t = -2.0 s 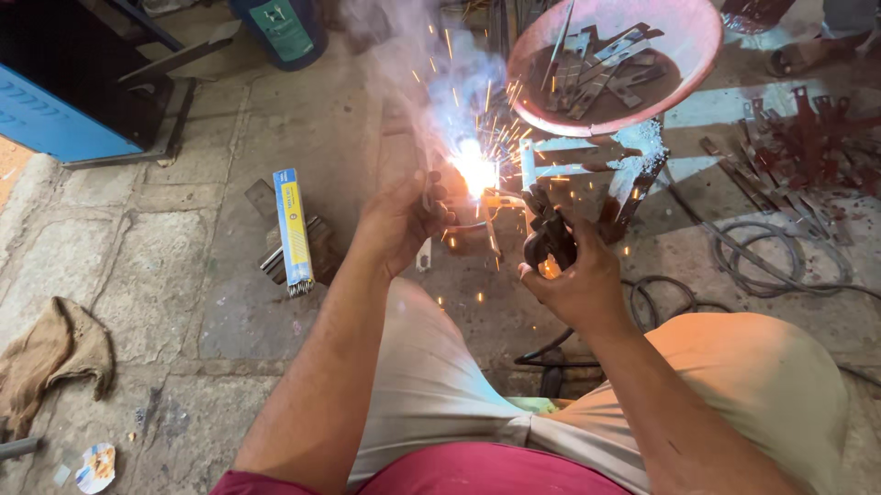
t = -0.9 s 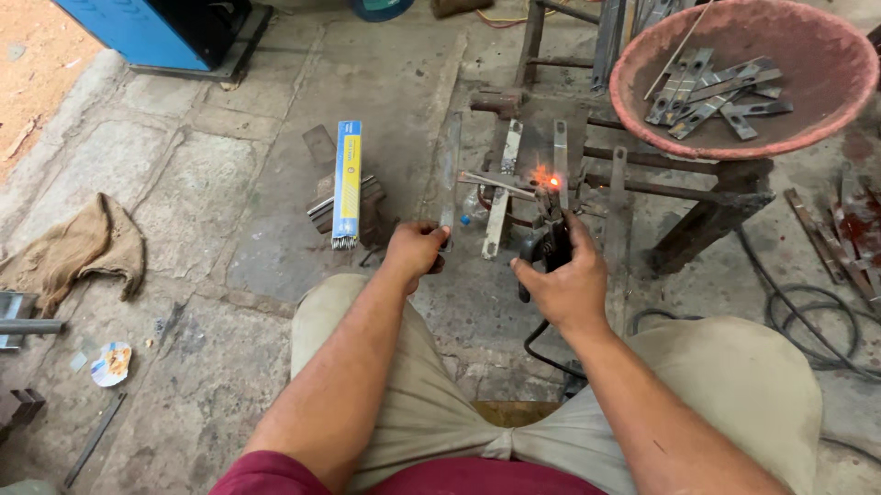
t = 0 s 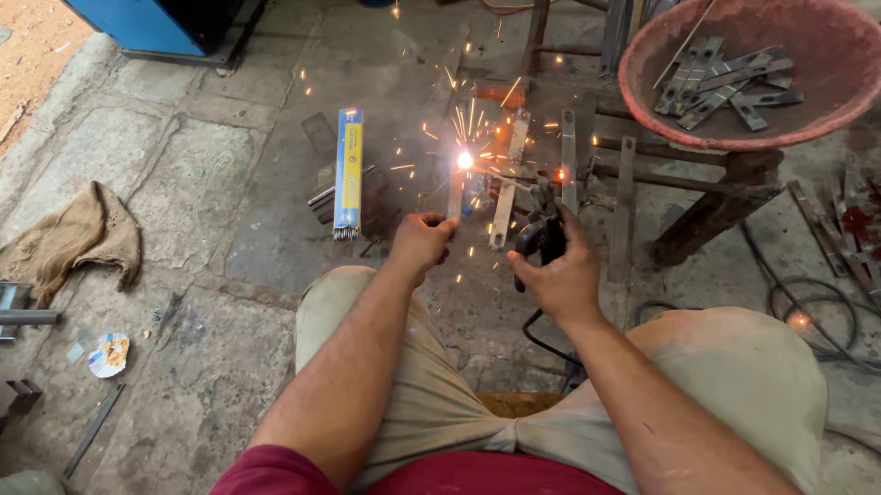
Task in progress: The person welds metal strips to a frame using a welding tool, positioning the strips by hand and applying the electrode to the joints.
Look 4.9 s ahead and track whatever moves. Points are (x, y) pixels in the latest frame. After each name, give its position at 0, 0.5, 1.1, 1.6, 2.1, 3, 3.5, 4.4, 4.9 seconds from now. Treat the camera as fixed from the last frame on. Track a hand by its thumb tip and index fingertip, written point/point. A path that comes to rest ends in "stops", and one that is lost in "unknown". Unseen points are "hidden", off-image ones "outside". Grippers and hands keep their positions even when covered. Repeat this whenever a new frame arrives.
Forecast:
black welding electrode holder: (548, 226) (545, 225) (542, 227) (545, 227) (680, 241) outside outside hidden hidden
H-shaped welded metal bracket: (511, 170) (513, 170) (515, 174) (518, 172) (520, 172) (763, 223) outside hidden hidden
left hand: (456, 221)/(456, 230) (458, 219)/(459, 226) (459, 220)/(456, 230) (459, 223)/(454, 223) (459, 219)/(458, 227) (623, 238)/(625, 243) (865, 300)/(857, 312) (682, 295)/(678, 299) (691, 182)/(677, 192)
right hand: (510, 254)/(549, 201) (513, 253)/(543, 209) (511, 255)/(541, 210) (514, 256)/(539, 220) (676, 210)/(662, 215) outside outside outside outside

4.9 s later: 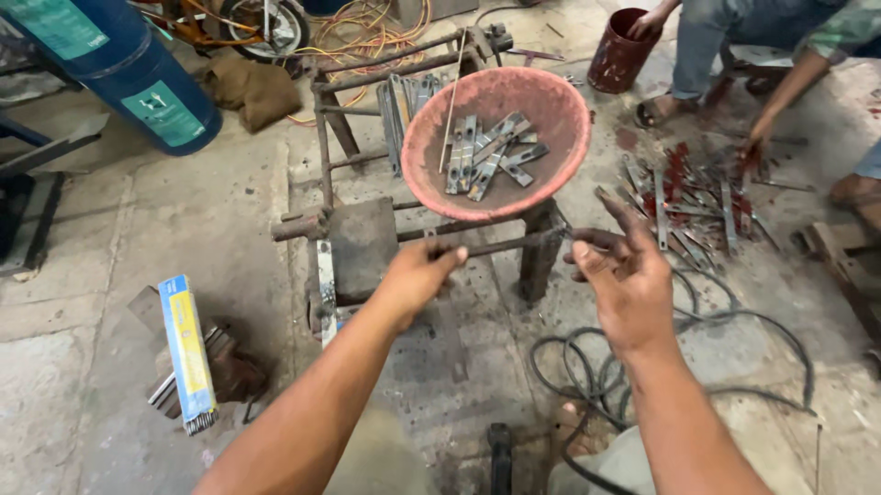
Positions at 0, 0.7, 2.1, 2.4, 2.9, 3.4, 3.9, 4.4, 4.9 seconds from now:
long slotted metal strip: hidden hidden (403, 315) (399, 298) (394, 286) (346, 284) (344, 286) (342, 289) (346, 298)
long slotted metal strip with rust patch: hidden hidden (415, 298) (428, 303) (427, 288) (469, 236) (463, 245) stops
left hand: (463, 255)/(463, 262) (405, 156)/(397, 171) (413, 373)/(425, 374) (404, 347)/(413, 348) (385, 340)/(384, 328) (350, 331)/(324, 309) (350, 333)/(322, 307) (354, 339)/(311, 320) (358, 390)/(328, 394)
right hand: (584, 250)/(604, 208) (552, 277)/(561, 243) (419, 343)/(434, 297) (437, 325)/(454, 290) (455, 333)/(451, 296) (447, 280)/(453, 273) (454, 278)/(455, 264) stops

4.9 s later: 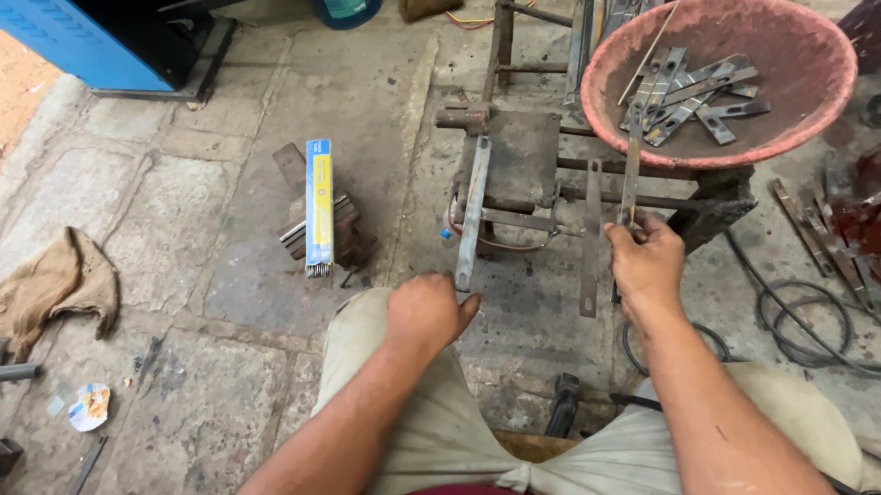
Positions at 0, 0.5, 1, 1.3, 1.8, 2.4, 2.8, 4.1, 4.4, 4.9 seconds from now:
long slotted metal strip with rust patch: (629, 193) (631, 201) (604, 226) (596, 229) (595, 227) (594, 226) (593, 227) (602, 231) stops
left hand: (477, 302)/(446, 296) (475, 297)/(436, 295) (549, 370)/(516, 356) (541, 355)/(521, 340) (543, 350)/(526, 332) (543, 349)/(526, 333) (543, 349)/(525, 334) (537, 357)/(518, 341) (538, 359)/(518, 341) (539, 364)/(521, 346)
right hand: (609, 225)/(615, 211) (612, 227)/(619, 218) (592, 246)/(606, 236) (584, 251)/(605, 237) (583, 251)/(600, 236) (584, 251)/(600, 238) (583, 254)/(600, 240) (583, 299)/(618, 242) (585, 298)/(621, 241) (579, 297)/(627, 237)

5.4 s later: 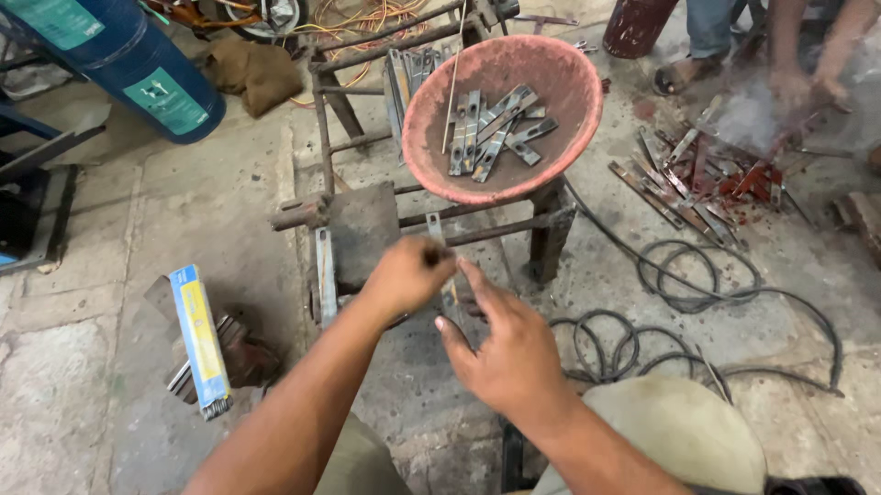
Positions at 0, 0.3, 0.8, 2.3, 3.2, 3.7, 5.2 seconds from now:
short slotted metal strip: hidden hidden hidden (457, 387) (396, 295) stops
left hand: (457, 266)/(445, 262) (499, 175)/(481, 169) (481, 158)/(479, 157) (455, 399)/(473, 405) (392, 308)/(399, 287) (390, 307)/(398, 289) (339, 308)/(364, 257)
right hand: (442, 327)/(465, 260) (480, 310)/(498, 253) (508, 296)/(517, 259) (475, 317)/(460, 322) (512, 250)/(509, 246) (501, 252)/(500, 247) (441, 301)/(415, 255)

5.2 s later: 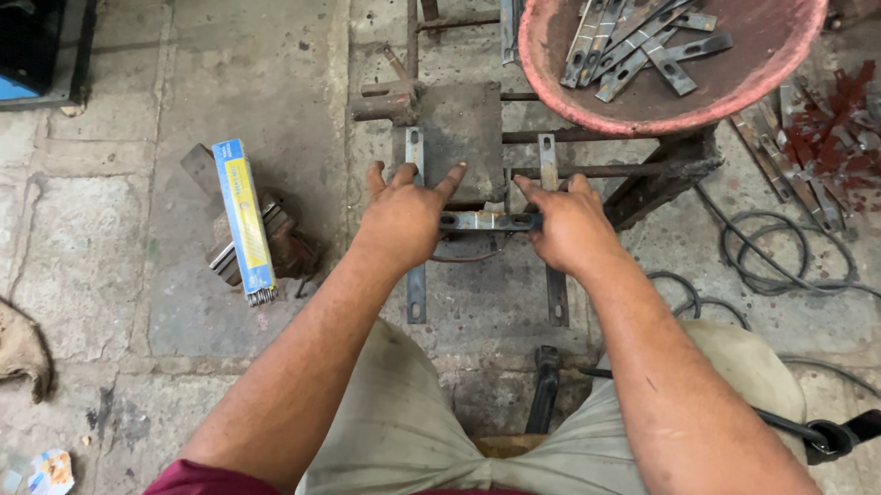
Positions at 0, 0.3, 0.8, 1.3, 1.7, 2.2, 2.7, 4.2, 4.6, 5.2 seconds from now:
black welding electrode holder: (843, 435) (843, 435) (843, 435) (843, 435) (843, 435) (843, 435) outside (640, 303) stops
left hand: (420, 223)/(461, 168) (419, 218)/(462, 165) (420, 218)/(464, 164) (423, 220)/(467, 169) (499, 290)/(495, 236) (494, 279)/(489, 235) (487, 276)/(481, 226) (485, 274)/(483, 236) (482, 265)/(482, 219) (481, 253)/(480, 212)
right hand: (536, 238)/(518, 177) (537, 239)/(519, 182) (539, 239)/(518, 182) (541, 238)/(517, 182) (582, 169)/(603, 120) (877, 355)/outside outside (604, 339)/(660, 315) (605, 340)/(657, 319) (602, 348)/(649, 328)

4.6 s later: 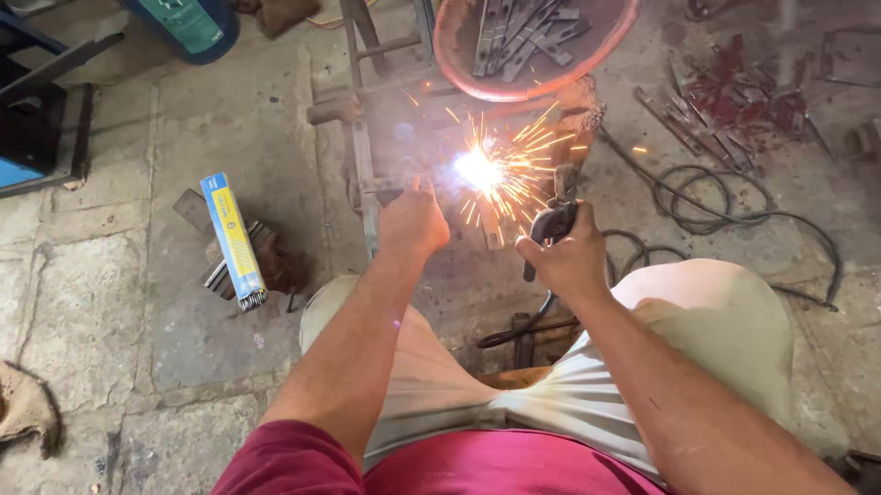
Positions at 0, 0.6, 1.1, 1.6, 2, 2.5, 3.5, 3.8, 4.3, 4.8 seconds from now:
black welding electrode holder: (553, 223) (552, 222) (551, 221) (553, 222) (550, 223) (587, 209) (341, 248) (334, 239) (323, 234) (325, 231)
short slotted metal strip: (427, 179) (423, 180) (423, 180) (423, 179) (423, 178) (424, 175) (402, 175) (403, 173) (393, 171) (398, 168)
right hand: (522, 239)/(557, 217) (518, 242)/(548, 218) (517, 244)/(548, 214) (518, 240)/(551, 219) (519, 245)/(554, 216) (547, 205)/(576, 202) (330, 273)/(314, 231) (323, 262)/(304, 223) (313, 260)/(296, 220) (315, 255)/(297, 217)

